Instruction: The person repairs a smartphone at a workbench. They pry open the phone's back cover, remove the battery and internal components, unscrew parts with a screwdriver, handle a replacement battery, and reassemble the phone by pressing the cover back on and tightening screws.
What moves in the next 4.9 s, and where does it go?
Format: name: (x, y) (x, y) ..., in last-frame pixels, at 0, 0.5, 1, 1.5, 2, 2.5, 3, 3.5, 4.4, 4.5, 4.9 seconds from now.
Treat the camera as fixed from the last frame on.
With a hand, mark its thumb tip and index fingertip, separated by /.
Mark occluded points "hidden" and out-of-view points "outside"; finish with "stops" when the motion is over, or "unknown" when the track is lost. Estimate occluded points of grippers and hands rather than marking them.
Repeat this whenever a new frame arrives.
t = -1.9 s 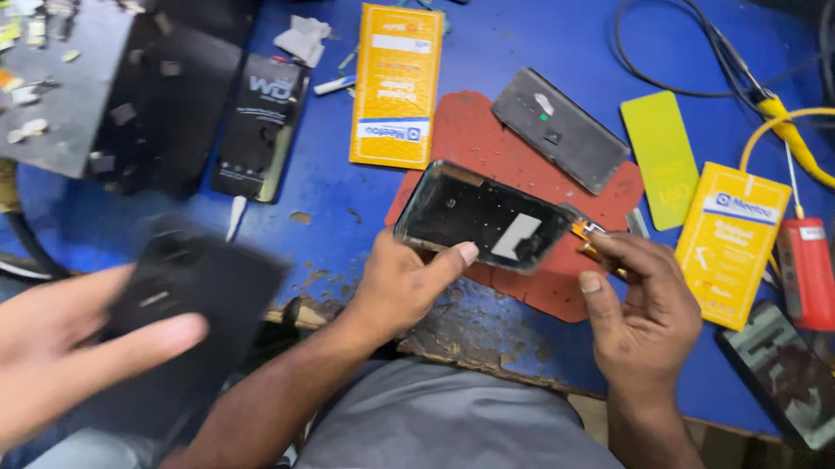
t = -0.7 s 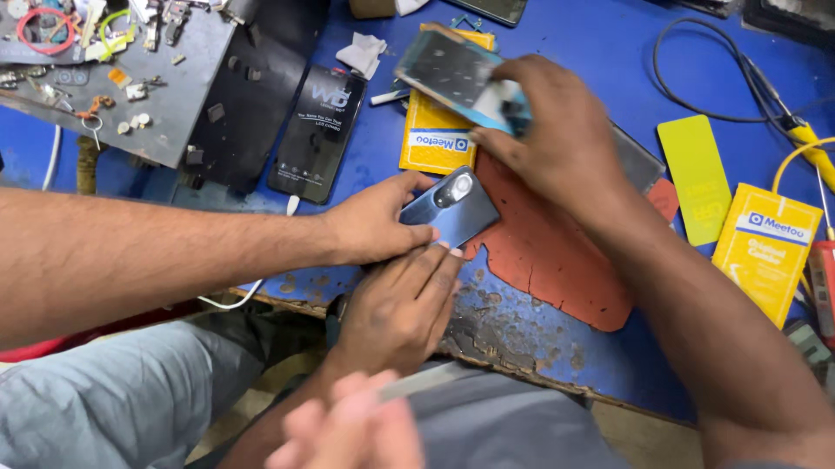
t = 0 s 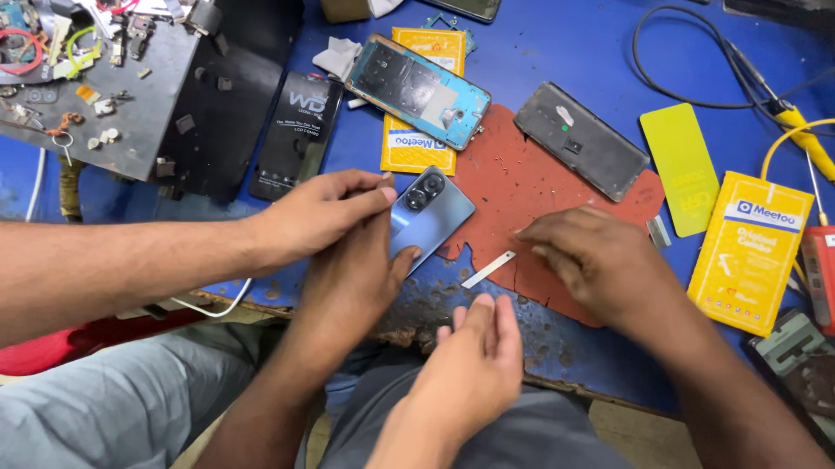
black Oppo smartphone: (417, 228) (417, 243) (393, 251) (434, 231) (456, 236) (464, 228) (476, 246) (463, 256) (461, 255) (460, 257) (452, 259)
long thin metal blade: (489, 270) (535, 259) (581, 247) (601, 259) (595, 270) (600, 277) (564, 275) (560, 291) hidden hidden hidden
left hand: (415, 254)/(388, 178) (425, 257)/(401, 213) (392, 221)/(453, 215) (398, 214)/(430, 210) (461, 243)/(463, 205) (421, 219)/(453, 168) (363, 216)/(474, 194) (355, 218)/(446, 213) (353, 222)/(445, 215) (353, 224)/(445, 216) (351, 228)/(438, 220)
right hand: (538, 255)/(521, 236) (482, 285)/(485, 267) (588, 265)/(601, 255) (610, 274)/(616, 261) (602, 284)/(609, 265) (606, 286)/(607, 259) (575, 286)/(581, 271) (568, 306)/(571, 285) (565, 300)/(568, 279) (562, 303)/(565, 278) (551, 299)/(554, 272)

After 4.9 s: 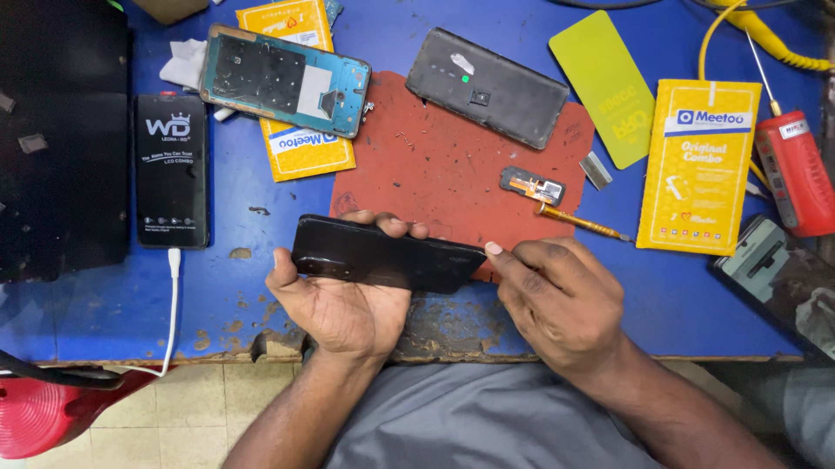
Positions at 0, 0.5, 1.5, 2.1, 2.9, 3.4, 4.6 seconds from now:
black Oppo smartphone: (388, 254) (387, 256) (383, 256) (386, 258) (428, 241) (442, 274) (450, 261)
long thin metal blade: hidden (487, 253) hidden (484, 258) (500, 259) (514, 260) (514, 260)
short razor blade: (596, 171) (596, 171) (596, 171) (596, 171) (596, 171) hidden (576, 188)
left hand: (268, 252)/(361, 217) (266, 256)/(360, 218) (261, 256)/(354, 218) (263, 255)/(356, 224) (288, 242)/(367, 183) (457, 273)/(489, 228) (451, 268)/(469, 178)
right hand: (503, 267)/(494, 242) (512, 267)/(494, 245) (495, 267)/(485, 245) (511, 267)/(486, 251) (510, 237)/(504, 186) (570, 153)/(580, 121) (586, 199)/(583, 178)

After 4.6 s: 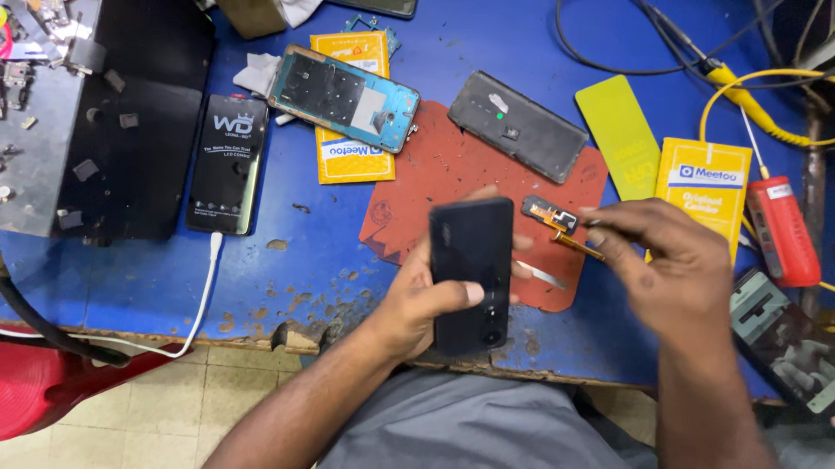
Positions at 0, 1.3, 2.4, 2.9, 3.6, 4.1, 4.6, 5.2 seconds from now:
black Oppo smartphone: (471, 275) (488, 328) (490, 345) (487, 354) (482, 373) (489, 387) (483, 387) (486, 394)
short razor blade: (590, 223) (521, 265) hidden hidden (505, 305) (517, 325) (523, 325) hidden
left hand: (474, 279)/(494, 203) (463, 269)/(534, 311) (476, 283)/(530, 339) (479, 295)/(530, 352) (473, 309)/(525, 369) (485, 332)/(530, 393) (476, 326)/(528, 386) (490, 339)/(530, 401)
right hand: (597, 235)/(595, 215) (535, 275)/(541, 259) (533, 291)/(529, 273) (541, 299)/(531, 281) (520, 321)/(518, 301) (541, 335)/(525, 320) (530, 336)/(532, 317) (548, 349)/(534, 322)

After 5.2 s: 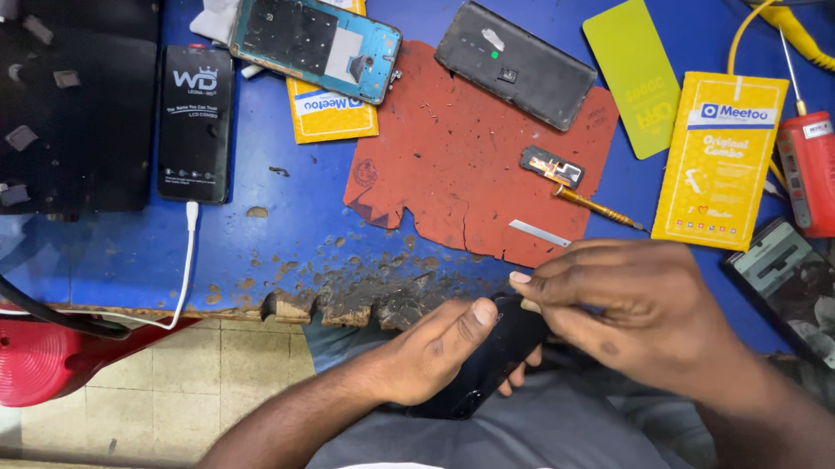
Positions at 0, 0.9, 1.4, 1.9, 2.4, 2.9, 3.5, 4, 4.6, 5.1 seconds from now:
black Oppo smartphone: (483, 356) (494, 356) (519, 333) (520, 329) (520, 288) (443, 197) (442, 208) (440, 207) stops
left hand: (485, 302)/(529, 361) (525, 338)/(540, 338) (547, 352)/(534, 332) (550, 350)/(538, 333) (519, 317)/(530, 273) (489, 223)/(481, 212) (481, 227)/(478, 222) (483, 226)/(483, 216) (482, 225)/(491, 198) (511, 238)/(520, 218)
right hand: (547, 310)/(532, 283) (560, 320)/(533, 298) (573, 332)/(547, 315) (573, 329)/(545, 304) (587, 284)/(574, 259) (546, 234)/(552, 218) (548, 239)/(558, 236) (540, 233)/(554, 232) (534, 232)/(549, 232) (535, 229)/(551, 231)

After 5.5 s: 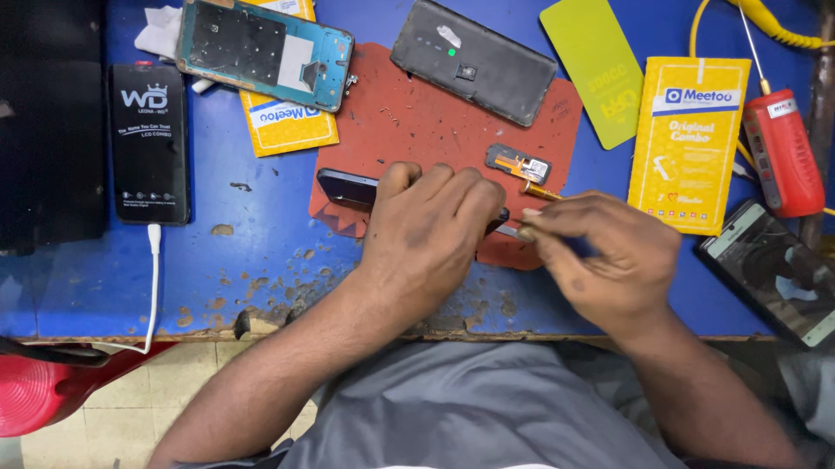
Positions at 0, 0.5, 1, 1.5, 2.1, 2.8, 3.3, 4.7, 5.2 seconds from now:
black Oppo smartphone: (412, 202) (401, 201) (412, 195) (414, 189) (415, 187) (417, 195) (431, 198) (442, 201) (445, 203)
short razor blade: (512, 233) (524, 235) (536, 237) stops
lime green and black card: (592, 69) (592, 69) (583, 57) (578, 70) (561, 23) (564, 222) (557, 206) (517, 194) (488, 191)
left hand: (493, 214)/(491, 209) (473, 225)/(486, 215) (477, 209)/(508, 186) (478, 202)/(507, 185) (478, 201)/(500, 190) (499, 221)/(505, 200) (443, 213)/(418, 182) (469, 221)/(445, 193) (471, 223)/(448, 198)
right hand: (534, 225)/(540, 221) (541, 232)/(533, 212) (594, 103)/(626, 21) (563, 96)/(600, 13) (572, 62)/(581, 24) (562, 222)/(568, 204) (533, 214)/(540, 199) (514, 207)/(519, 191) (499, 202)/(498, 185)

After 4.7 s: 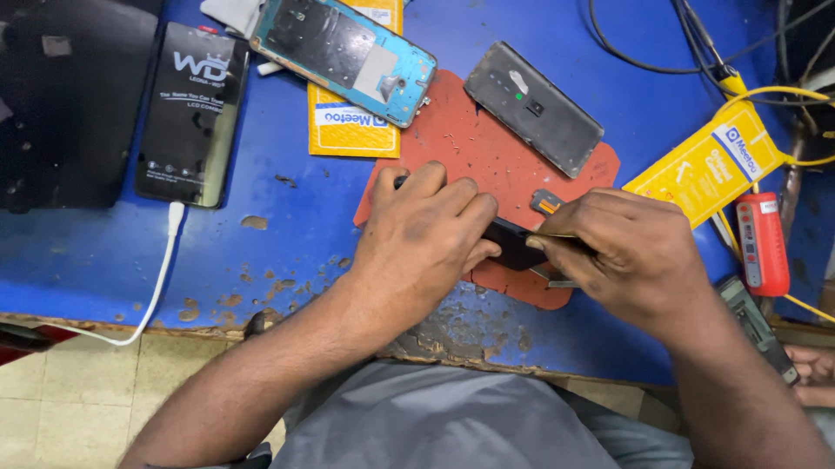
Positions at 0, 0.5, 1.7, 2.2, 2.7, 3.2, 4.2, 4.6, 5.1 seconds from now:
black Oppo smartphone: (472, 229) (475, 232) (429, 372) (437, 392) (436, 389) (435, 386) (445, 396) (424, 375) (405, 329)
lime green and black card: (564, 240) (542, 233) (517, 393) (518, 411) (516, 407) (513, 405) (516, 414) (509, 397) (520, 360)
left hand: (493, 252)/(480, 223) (494, 255)/(481, 228) (402, 306)/(431, 308) (416, 333)/(445, 335) (407, 325)/(435, 327) (402, 324)/(430, 325) (419, 340)/(451, 341) (385, 321)/(423, 309) (290, 300)/(373, 261)
right hand: (538, 247)/(548, 233) (526, 240)/(531, 225) (486, 379)/(495, 372) (484, 396)/(495, 388) (485, 393)/(497, 382) (480, 391)/(491, 384) (476, 395)/(494, 385) (478, 390)/(491, 384) (490, 365)/(510, 337)

